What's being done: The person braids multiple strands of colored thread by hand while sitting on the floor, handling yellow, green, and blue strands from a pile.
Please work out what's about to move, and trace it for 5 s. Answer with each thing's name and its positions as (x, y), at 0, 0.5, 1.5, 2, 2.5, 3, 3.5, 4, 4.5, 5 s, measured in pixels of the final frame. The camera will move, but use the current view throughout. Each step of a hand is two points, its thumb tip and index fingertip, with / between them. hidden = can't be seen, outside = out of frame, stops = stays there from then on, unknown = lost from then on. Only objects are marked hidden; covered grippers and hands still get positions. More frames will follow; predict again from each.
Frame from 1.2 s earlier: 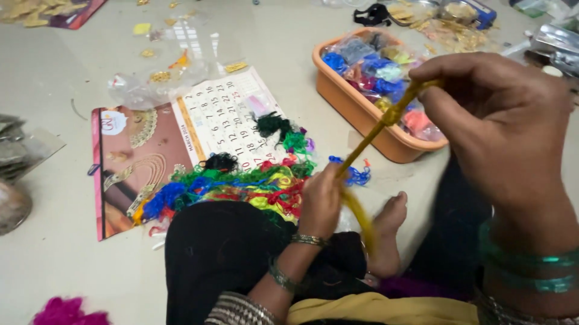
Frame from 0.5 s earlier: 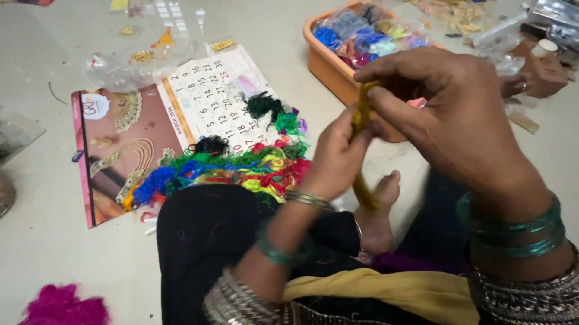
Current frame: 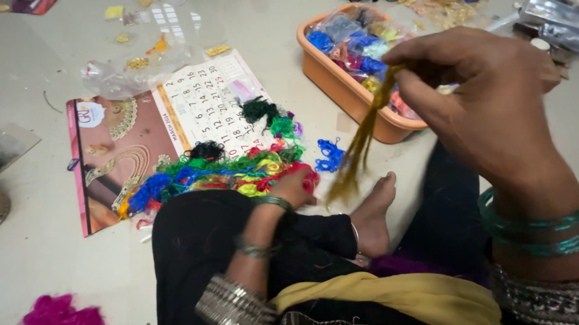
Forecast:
mustard yellow thread bundle: (364, 135) (335, 130) (332, 153) (341, 152) (333, 149) (351, 174) (293, 160) (302, 164) (320, 168) (325, 165)
left hand: (316, 193)/(308, 162) (321, 156)/(326, 147) (320, 156)/(333, 173) (289, 164)/(296, 188) (289, 167)/(297, 183) (332, 177)/(355, 178) (287, 153)/(296, 160) (310, 167)/(315, 165) (320, 165)/(315, 150) (312, 158)/(319, 161)
right hand: (400, 66)/(395, 49) (377, 52)/(375, 34) (413, 102)/(397, 92) (450, 115)/(434, 103) (462, 109)/(437, 97) (356, 112)/(349, 94) (321, 156)/(305, 159) (318, 169)/(313, 170) (341, 166)/(340, 176) (341, 157)/(340, 165)

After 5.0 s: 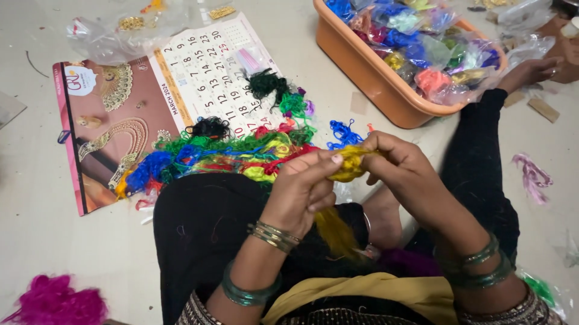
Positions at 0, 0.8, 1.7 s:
mustard yellow thread bundle: (346, 167) (328, 159) (351, 171)
left hand: (333, 160)/(340, 162) (322, 156)/(330, 153) (342, 178)/(344, 165)
right hand: (365, 160)/(364, 168) (372, 157)/(360, 136) (387, 145)/(379, 138)

